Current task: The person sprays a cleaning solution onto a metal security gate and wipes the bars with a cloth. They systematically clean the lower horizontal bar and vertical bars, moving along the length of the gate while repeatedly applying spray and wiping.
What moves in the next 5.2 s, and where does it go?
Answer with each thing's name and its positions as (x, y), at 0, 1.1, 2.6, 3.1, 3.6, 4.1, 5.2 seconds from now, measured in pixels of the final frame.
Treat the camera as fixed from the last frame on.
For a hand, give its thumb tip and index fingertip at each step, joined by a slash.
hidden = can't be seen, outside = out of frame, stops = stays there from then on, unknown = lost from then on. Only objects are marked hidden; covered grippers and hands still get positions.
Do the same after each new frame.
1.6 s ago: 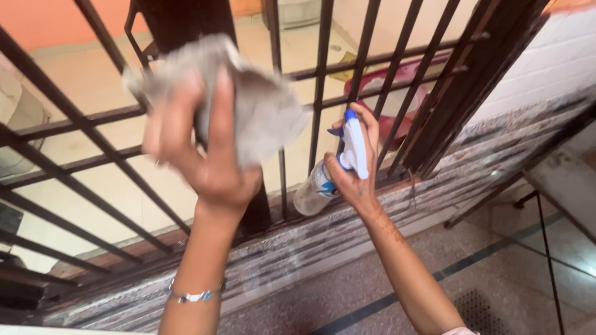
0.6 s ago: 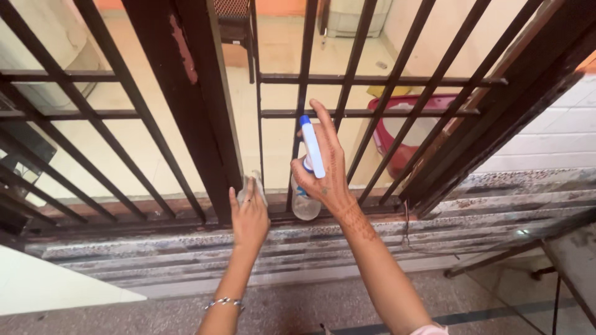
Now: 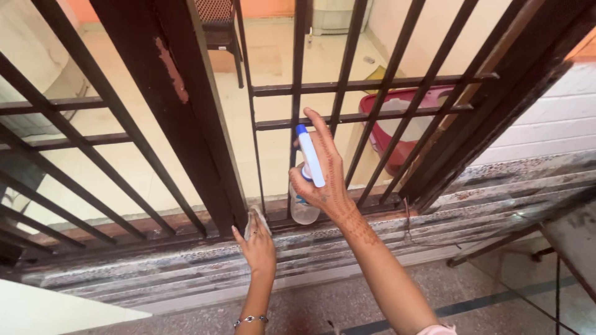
grey cleaning cloth: (256, 221) (255, 136) (251, 183) (245, 129) (263, 200) (273, 183) (277, 141)
clear spray bottle with white and blue trigger: (306, 177) (305, 177) (343, 173) (347, 174) (343, 171) stops
left hand: (263, 232)/(253, 213) (259, 146)/(237, 129) (253, 185)/(243, 182) (248, 140)/(233, 124) (262, 202)/(250, 195) (286, 194)/(260, 167) (286, 142)/(283, 135)
right hand: (299, 167)/(299, 135) (293, 167)/(294, 132) (335, 170)/(327, 136) (330, 167)/(325, 136) (330, 161)/(326, 132) (330, 163)/(329, 132) (329, 164)/(324, 134)

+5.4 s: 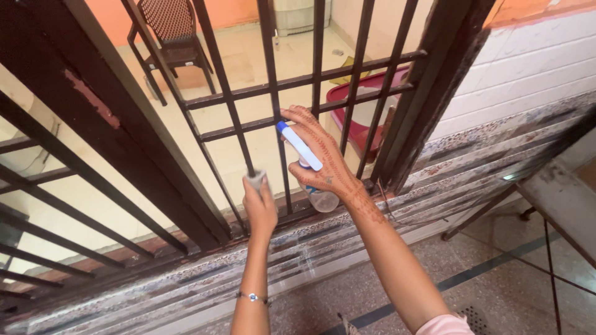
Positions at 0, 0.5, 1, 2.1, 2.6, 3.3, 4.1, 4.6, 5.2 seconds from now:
grey cleaning cloth: (255, 179) (259, 184) (264, 194) (270, 218) (250, 180) (281, 211) (283, 212) (266, 152) (277, 215)
clear spray bottle with white and blue trigger: (310, 169) (310, 169) (308, 170) (307, 172) (344, 162) (378, 143) (378, 141) (383, 136) (378, 137)
left hand: (262, 179)/(258, 173) (269, 180)/(252, 174) (264, 192)/(262, 189) (269, 221)/(256, 209) (265, 191)/(257, 179) (281, 202)/(269, 202) (280, 212)/(275, 211) (269, 153)/(260, 146) (279, 223)/(267, 208)
right hand: (297, 163)/(285, 136) (296, 162)/(286, 137) (298, 165)/(287, 138) (298, 167)/(286, 137) (330, 155)/(324, 129) (368, 140)/(363, 71) (369, 136)/(362, 74) (375, 134)/(364, 83) (369, 133)/(358, 85)

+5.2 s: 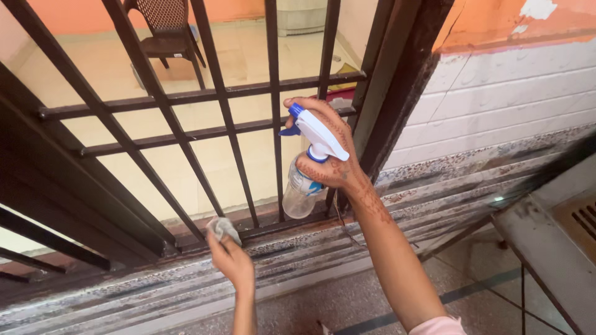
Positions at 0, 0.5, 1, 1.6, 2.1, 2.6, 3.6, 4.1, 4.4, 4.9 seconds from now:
grey cleaning cloth: (223, 230) (246, 172) (249, 201) (245, 190) (234, 221) (264, 173) (259, 162) (271, 207) (264, 168) (262, 188)
clear spray bottle with white and blue trigger: (312, 163) (312, 163) (307, 169) (306, 167) (330, 162) (337, 171) (330, 167) stops
left hand: (223, 239)/(213, 221) (251, 174)/(242, 167) (258, 196)/(241, 189) (249, 186)/(248, 189) (242, 225)/(219, 211) (268, 177)/(259, 162) (264, 161)/(255, 154) (272, 208)/(265, 203) (268, 168)/(254, 161) (271, 189)/(263, 181)
right hand: (304, 157)/(292, 103) (304, 158)/(289, 106) (300, 163)/(287, 110) (295, 163)/(286, 107) (316, 157)/(311, 109) (316, 166)/(304, 115) (313, 166)/(302, 127) (309, 166)/(302, 119) (313, 165)/(302, 123) (314, 167)/(303, 127)

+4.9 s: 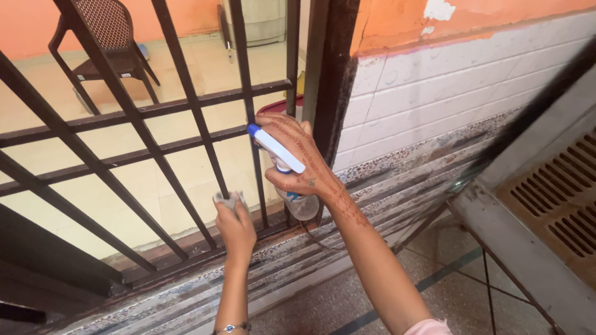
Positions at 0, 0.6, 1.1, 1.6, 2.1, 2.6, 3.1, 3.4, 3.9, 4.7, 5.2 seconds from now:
grey cleaning cloth: (228, 200) (229, 206) (260, 210) (253, 151) (267, 216) (260, 161) (268, 224) (258, 212) (279, 147) (279, 142) (286, 212)
clear spray bottle with white and blue trigger: (290, 173) (304, 168) (311, 165) (312, 164) (316, 160) (316, 163) (315, 163) (320, 165) stops
left hand: (237, 200)/(228, 193) (240, 212)/(219, 190) (264, 210)/(258, 207) (247, 146)/(243, 149) (267, 217)/(258, 211) (247, 159)/(245, 150) (261, 222)/(262, 220) (260, 225)/(245, 201) (287, 162)/(272, 147) (289, 149)/(275, 136) (289, 218)/(278, 205)
right hand: (274, 174)/(259, 137) (289, 166)/(269, 119) (296, 158)/(282, 120) (298, 160)/(281, 110) (303, 154)/(288, 119) (302, 158)/(288, 120) (301, 157)/(286, 109) (303, 158)/(290, 108) (304, 156)/(289, 122) stops

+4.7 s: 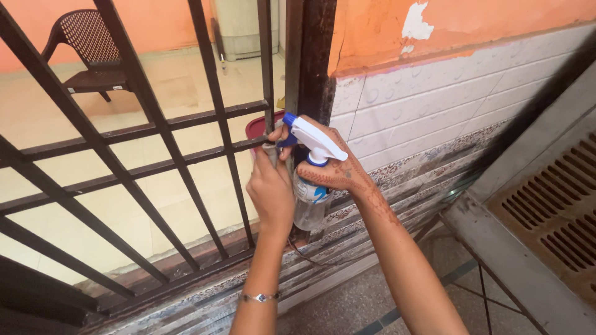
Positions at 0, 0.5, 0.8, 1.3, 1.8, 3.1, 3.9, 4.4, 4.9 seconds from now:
grey cleaning cloth: (269, 154) (278, 222) (268, 151) (274, 210) (286, 215) (283, 262) (298, 223) (301, 174) (314, 158)
clear spray bottle with white and blue trigger: (313, 173) (313, 175) (313, 175) (311, 173) (318, 170) (336, 239) (343, 263) (342, 264) (351, 256)
left hand: (280, 160)/(265, 147) (281, 228)/(269, 216) (281, 156)/(273, 149) (279, 211)/(271, 205) (289, 230)/(287, 208) (284, 268)/(275, 250) (293, 242)/(299, 223) (285, 164)/(305, 141) (316, 173)/(322, 157)
right hand: (301, 169)/(281, 135) (297, 170)/(283, 136) (296, 171)/(286, 134) (299, 168)/(286, 133) (305, 166)/(288, 129) (322, 227)/(319, 209) (330, 252)/(322, 227) (331, 256)/(320, 227) (341, 252)/(333, 222)

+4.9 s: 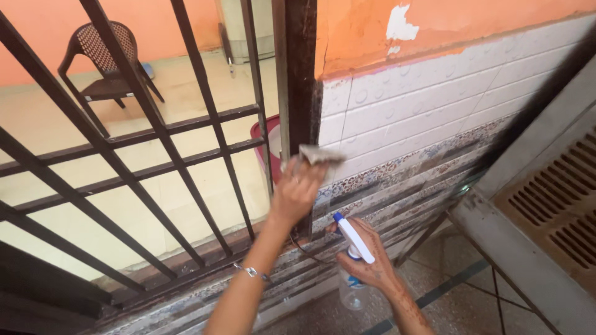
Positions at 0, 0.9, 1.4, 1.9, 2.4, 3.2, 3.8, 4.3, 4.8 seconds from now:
grey cleaning cloth: (317, 162) (268, 243) (264, 240) (269, 245) (249, 238) (253, 234) (255, 239) (239, 234) (240, 241)
clear spray bottle with white and blue trigger: (353, 262) (307, 187) (303, 188) (305, 187) (309, 183) (280, 194) stops
left hand: (319, 177)/(325, 161) (266, 262)/(274, 229) (270, 260)/(267, 234) (268, 271)/(273, 247) (249, 255)/(252, 228) (259, 250)/(253, 226) (257, 256)/(259, 235) (239, 263)/(241, 230) (245, 258)/(240, 235)
right hand: (344, 257)/(335, 227) (294, 188)/(269, 165) (291, 188)/(279, 164) (296, 185)/(281, 161) (298, 179)/(290, 154) (277, 190)/(261, 155) (280, 188)/(265, 150) (257, 193)/(253, 170) (269, 194)/(258, 170)

